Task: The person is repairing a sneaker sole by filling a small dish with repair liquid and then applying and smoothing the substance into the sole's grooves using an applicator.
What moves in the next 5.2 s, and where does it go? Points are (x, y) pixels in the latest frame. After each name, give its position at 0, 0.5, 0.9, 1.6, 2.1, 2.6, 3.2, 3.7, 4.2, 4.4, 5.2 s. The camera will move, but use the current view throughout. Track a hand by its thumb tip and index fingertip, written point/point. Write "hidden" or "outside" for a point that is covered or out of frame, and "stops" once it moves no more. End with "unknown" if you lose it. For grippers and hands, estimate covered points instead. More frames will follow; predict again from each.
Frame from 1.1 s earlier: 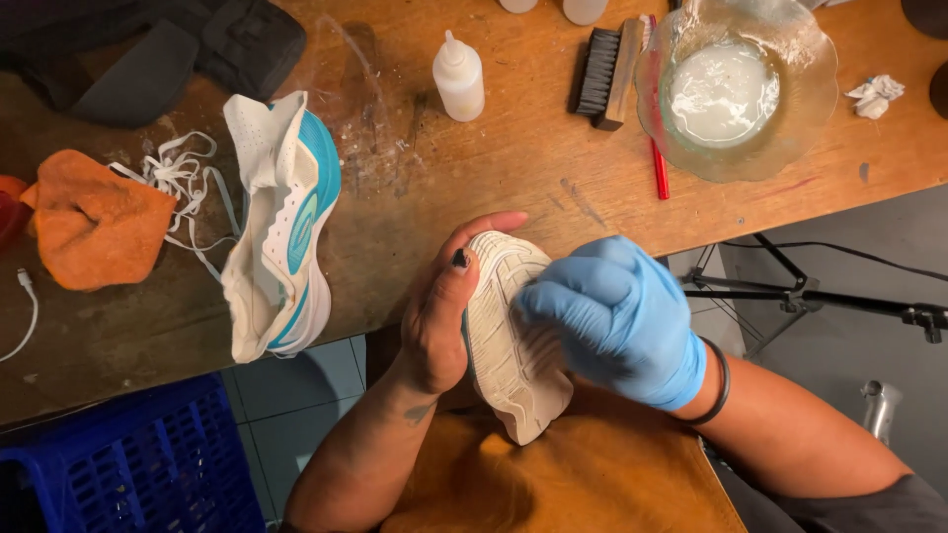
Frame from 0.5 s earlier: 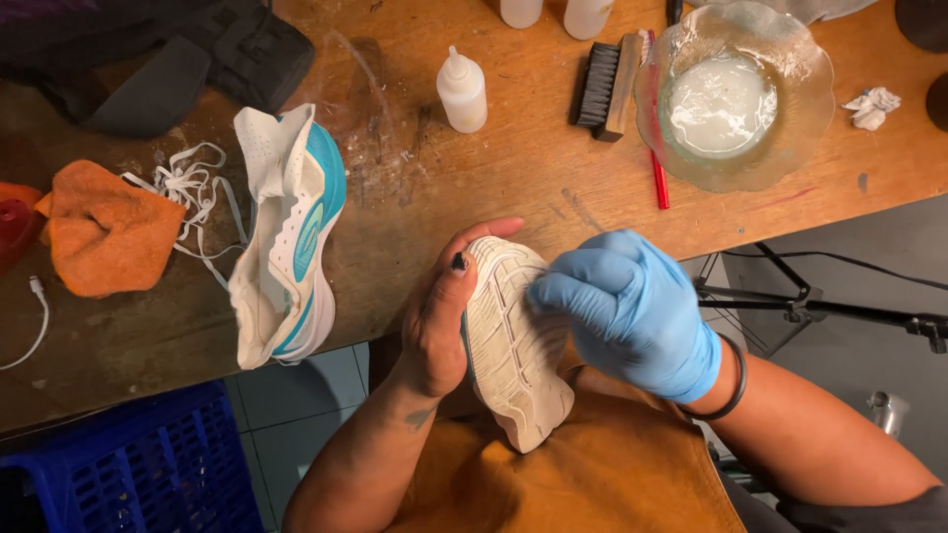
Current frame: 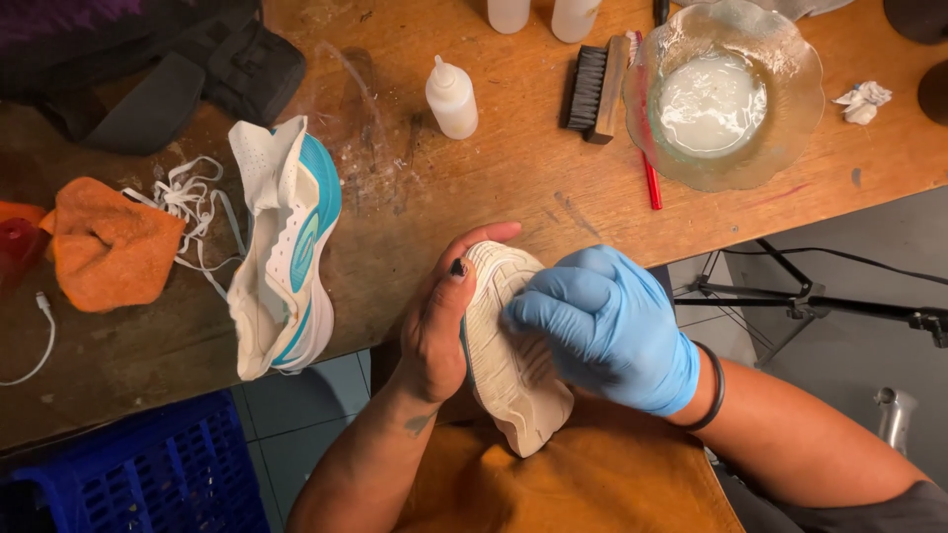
left hand: (463, 270)/(515, 236) (452, 269)/(507, 231) (449, 275)/(504, 235) (439, 281)/(501, 240) (441, 275)/(504, 236) (477, 266)/(529, 232) (482, 264)/(534, 229) (471, 266)/(523, 231) (462, 261)/(510, 227) (465, 259)/(513, 225) (453, 257)/(502, 222)
right hand: (551, 304)/(518, 306) (584, 291)/(546, 301) (569, 297)/(539, 306) (581, 294)/(562, 307) (587, 304)/(564, 315) (558, 328)/(515, 340) (549, 335)/(516, 328) (586, 294)/(537, 300) (576, 313)/(526, 316) (557, 330)/(516, 330) (561, 320)/(522, 318)

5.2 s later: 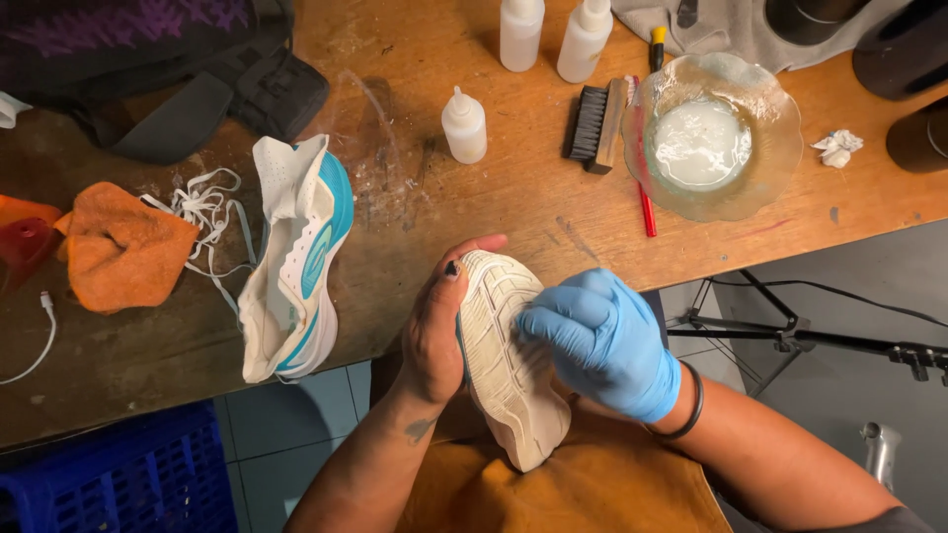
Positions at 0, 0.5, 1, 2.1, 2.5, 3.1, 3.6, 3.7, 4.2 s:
small white applicator pad: hidden (532, 307) hidden (542, 319) (517, 316) (550, 340) (558, 322) hidden hidden
left hand: (459, 265)/(506, 234) (445, 268)/(497, 234) (469, 280)/(516, 245) (450, 279)/(503, 242) (463, 283)/(510, 249) (453, 310)/(509, 268) (459, 297)/(513, 262) (464, 289)/(519, 258) (461, 284)/(510, 248)
right hand: (559, 330)/(521, 326) (536, 309)/(541, 309) (544, 321)/(522, 332) (553, 318)/(546, 319) (558, 318)/(529, 312) (567, 345)/(557, 336) (586, 328)/(559, 325) (552, 346)/(539, 347) (557, 328)/(521, 328)

